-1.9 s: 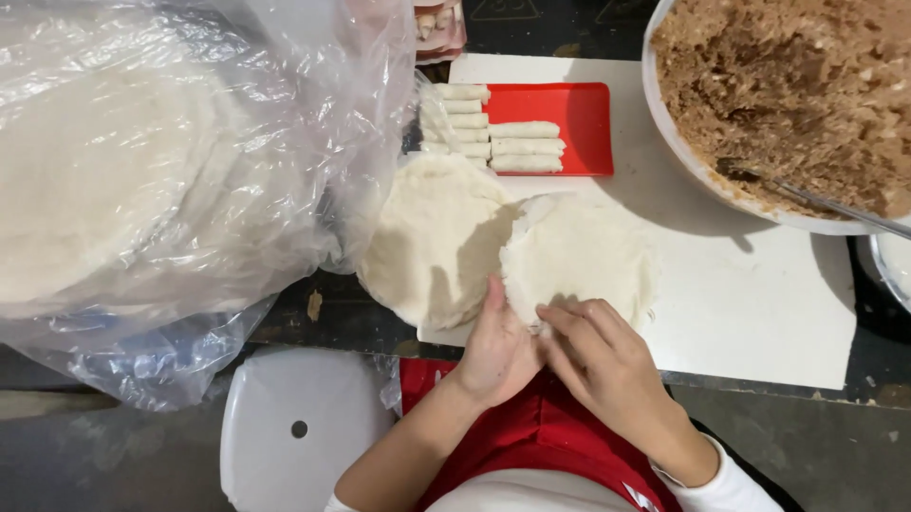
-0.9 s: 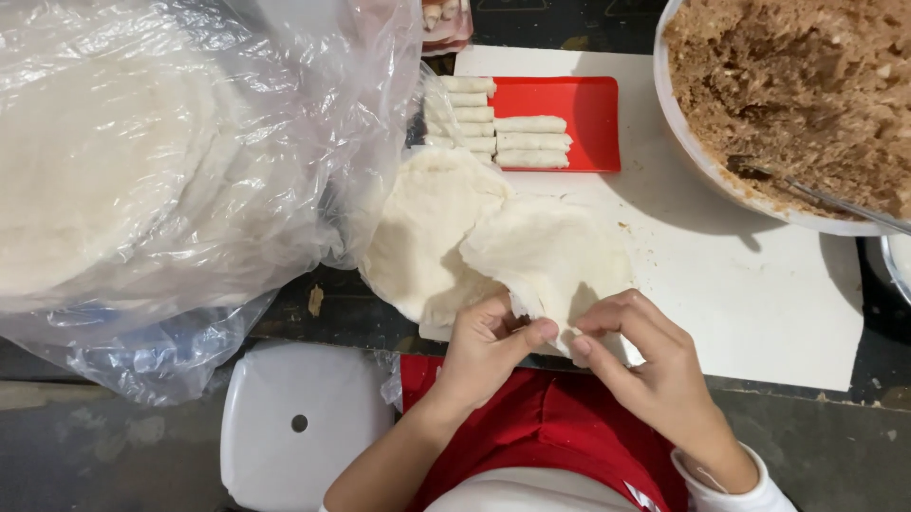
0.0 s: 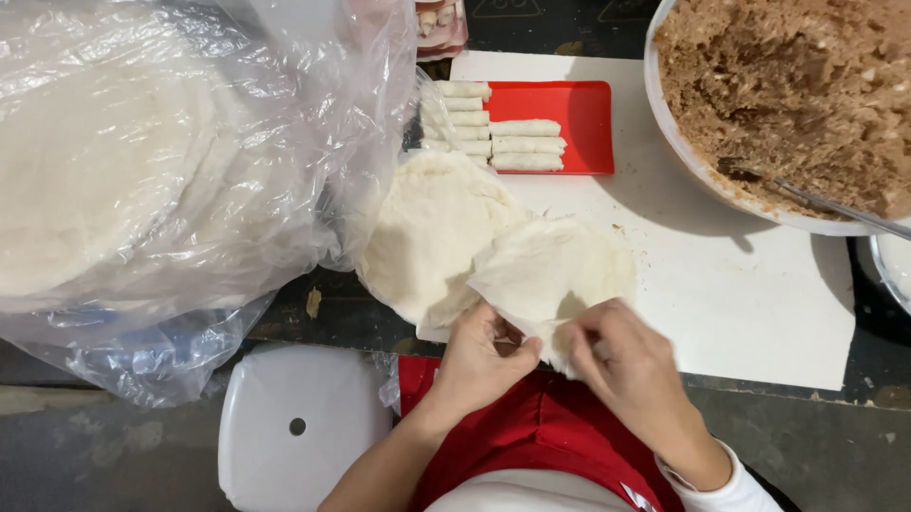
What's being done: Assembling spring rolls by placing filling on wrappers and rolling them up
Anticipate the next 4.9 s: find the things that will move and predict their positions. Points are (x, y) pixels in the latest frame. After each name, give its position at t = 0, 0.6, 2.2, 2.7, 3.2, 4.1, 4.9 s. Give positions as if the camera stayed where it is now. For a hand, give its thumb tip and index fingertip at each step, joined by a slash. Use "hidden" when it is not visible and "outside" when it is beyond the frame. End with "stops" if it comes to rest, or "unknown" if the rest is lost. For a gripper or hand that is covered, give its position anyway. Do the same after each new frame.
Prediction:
thin white spring roll wrapper: (555, 279) (571, 291) (626, 354) (593, 307) (595, 311) (588, 312) (602, 317)
metal fork: (826, 203) (826, 203) (826, 203) (826, 203) (826, 203) (826, 203) (856, 194)
left hand: (539, 342)/(534, 317) (538, 332)/(530, 309) (597, 299)/(570, 293) (559, 379)/(565, 324) (575, 352)/(597, 358) (580, 349)/(597, 355) (573, 339)/(591, 353)
right hand: (571, 332)/(577, 333) (617, 338)/(588, 339) (693, 329)/(742, 360) unknown

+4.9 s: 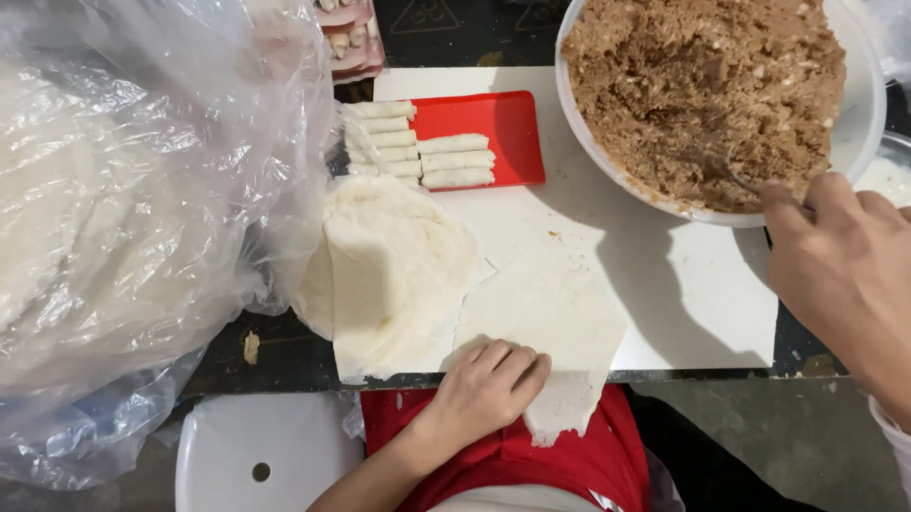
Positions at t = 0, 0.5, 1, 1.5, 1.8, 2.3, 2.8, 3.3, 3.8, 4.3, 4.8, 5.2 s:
thin white spring roll wrapper: (547, 324) (547, 328) (539, 320) (540, 326) (537, 324) (536, 326) (559, 316) (543, 311) (534, 305) (560, 315) (549, 312) (546, 304)
metal fork: (754, 188) (748, 204) (607, 344) (606, 356) (592, 353) (597, 344) (775, 166) (759, 203) stops
left hand: (522, 349)/(539, 361) (529, 345)/(540, 353) (546, 346)/(572, 347) (508, 357)/(511, 349) (529, 354)/(518, 335) (528, 374)/(531, 379) (539, 309)/(534, 307) (534, 349)/(539, 337) (493, 351)/(477, 345) (532, 342)/(534, 352) (541, 333)/(535, 322) (534, 323)/(517, 321)
right hand: (788, 224)/(772, 179) (778, 222)/(762, 198) (653, 367)/(597, 343) (692, 383)/(644, 343) (673, 374)/(620, 340) (686, 377)/(613, 338) (810, 197)/(789, 184) (557, 362)/(563, 334) (562, 354)/(519, 334) (627, 362)/(606, 338) (574, 340)/(561, 326) (572, 331)/(562, 313)

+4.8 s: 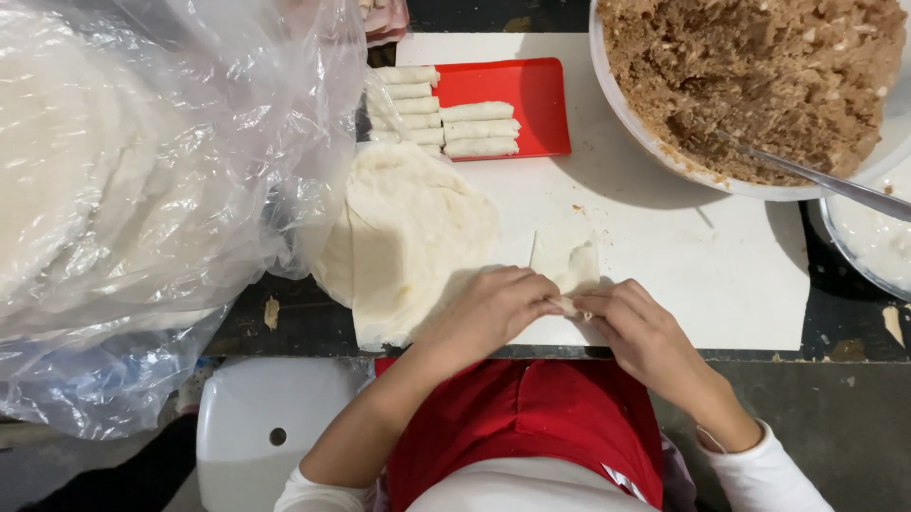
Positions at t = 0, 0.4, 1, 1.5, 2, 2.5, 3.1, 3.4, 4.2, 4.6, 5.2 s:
thin white spring roll wrapper: (568, 284) (566, 276) (569, 250) (568, 218) (485, 75) (466, 90) stops
thin white spring roll wrapper: hidden hidden hidden hidden hidden (403, 218) (585, 207) (528, 237) (519, 228) (524, 257) (530, 277)
left hand: (558, 307)/(552, 296) (551, 297)/(533, 295) (529, 240)/(542, 235) (527, 222)/(543, 204) (451, 252)/(413, 208) (406, 281)/(409, 284) (513, 268)/(524, 269) (552, 347)/(533, 270) (511, 289)/(493, 255) (485, 293)/(476, 279) (493, 288)/(486, 248)
right hand: (591, 317)/(578, 302) (589, 308)/(580, 289) (602, 256)/(587, 236) (613, 237)/(588, 214) (533, 96)/(516, 78) (486, 204)/(437, 150) (639, 173)/(611, 165) (592, 262)/(591, 244) (528, 292)/(522, 254) (577, 258)/(567, 234) (550, 276)/(555, 255)

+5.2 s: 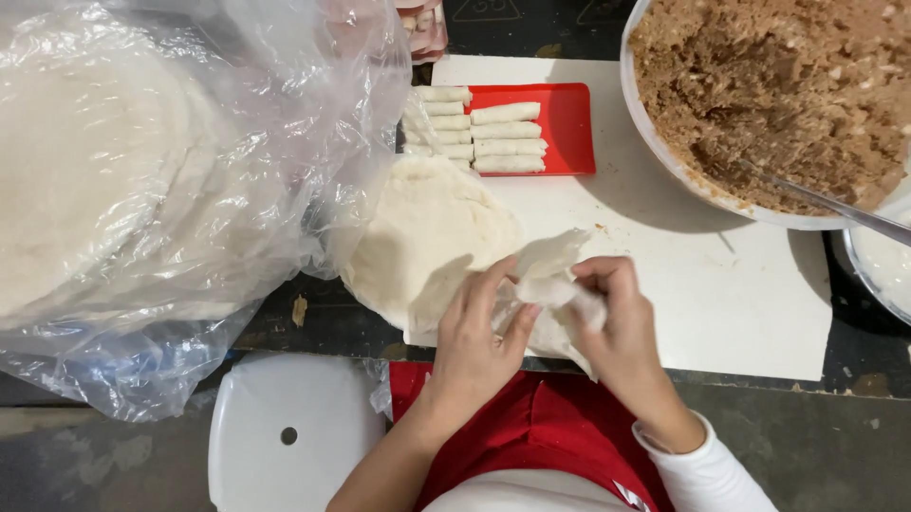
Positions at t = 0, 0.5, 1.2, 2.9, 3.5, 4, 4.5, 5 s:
thin white spring roll wrapper: (555, 292) (636, 268) (612, 342) (580, 307) (565, 310) (567, 308) (583, 310) (585, 311)
metal fork: (828, 202) (828, 202) (828, 202) (828, 202) (828, 202) (828, 202) (826, 181) (775, 124)
left hand: (519, 299)/(514, 261) (382, 244)/(342, 215) (528, 314)/(556, 283) (540, 343)/(566, 348) (543, 347)/(564, 355) (546, 344)/(564, 350) (544, 338)/(559, 347) (545, 336)/(560, 351)
right hand: (574, 292)/(579, 272) (695, 252)/(687, 274) (704, 346)/(612, 288) (859, 299)/(867, 360) (564, 306)/(545, 244) (568, 330)/(582, 240) (848, 200)/(819, 151) (798, 139)/(782, 124)

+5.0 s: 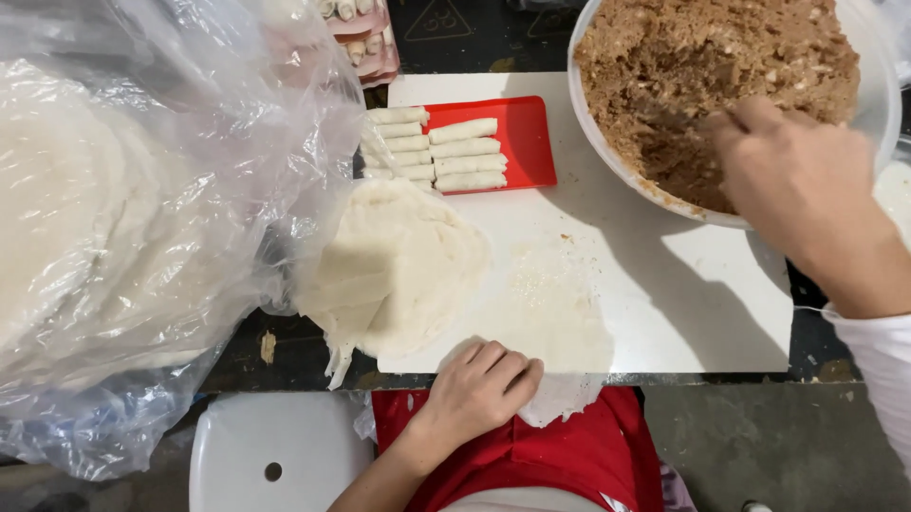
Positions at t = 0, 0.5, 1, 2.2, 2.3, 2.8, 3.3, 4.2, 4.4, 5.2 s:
thin white spring roll wrapper: (552, 321) (549, 322) (541, 314) (527, 329) (528, 330) (529, 331) (554, 311) (532, 306) (542, 309) (540, 302)
metal fork: (712, 128) (716, 185) (600, 349) (594, 324) (589, 327) (593, 349) (640, 302) (748, 193) stops
left hand: (516, 350)/(532, 364) (527, 352)/(534, 359) (539, 349)/(546, 349) (533, 379)/(527, 387) (532, 380)/(528, 386) (528, 376)/(527, 387) (521, 304)/(542, 299) (487, 357)/(462, 345) (511, 355)/(513, 345) (529, 324)/(527, 324)
right hand: (736, 139)/(721, 125) (752, 200)/(719, 182) (669, 367)/(610, 345) (694, 355)/(614, 322) (685, 353)/(610, 325) (682, 376)/(614, 344) unknown

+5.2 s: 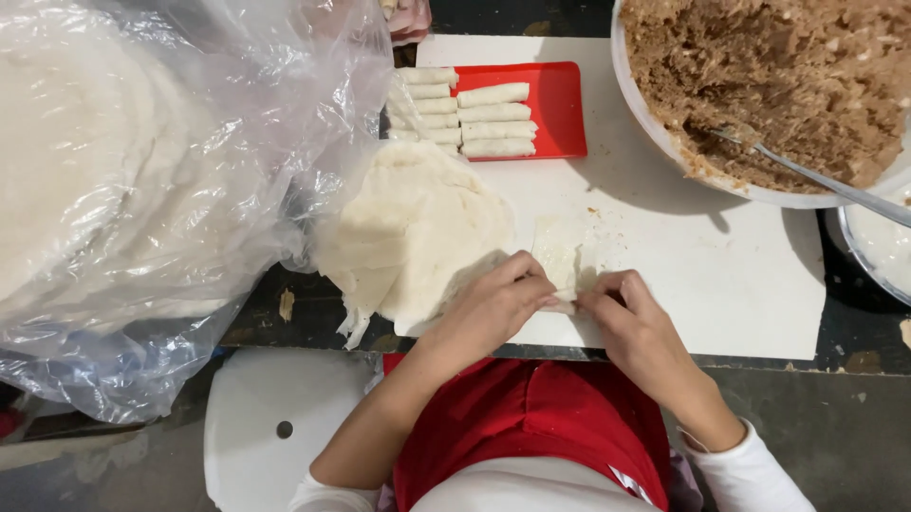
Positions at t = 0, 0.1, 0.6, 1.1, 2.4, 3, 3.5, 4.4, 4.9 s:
thin white spring roll wrapper: (567, 273) (562, 267) (563, 252) (567, 238) (475, 70) (488, 73) stops
thin white spring roll wrapper: (414, 232) (414, 232) (414, 232) (414, 232) (414, 221) (548, 265) (619, 285) (577, 288) (581, 284)
torn strip of wrapper: hidden hidden hidden hidden hidden hidden hidden (834, 234) (794, 250)
left hand: (551, 297)/(548, 297) (551, 289)/(547, 284) (539, 268)/(545, 266) (543, 255)/(548, 219) (477, 189)/(439, 136) (541, 291)/(533, 245) (522, 248)/(564, 247) (617, 370)/(614, 277) (573, 252)/(567, 219)
right hand: (594, 307)/(580, 300) (591, 299)/(577, 290) (598, 284)/(582, 269) (571, 278)/(588, 224) (529, 102)/(498, 57) (605, 226)/(589, 217) (686, 266)/(673, 269) (786, 256)/(797, 245) (869, 272)/outside

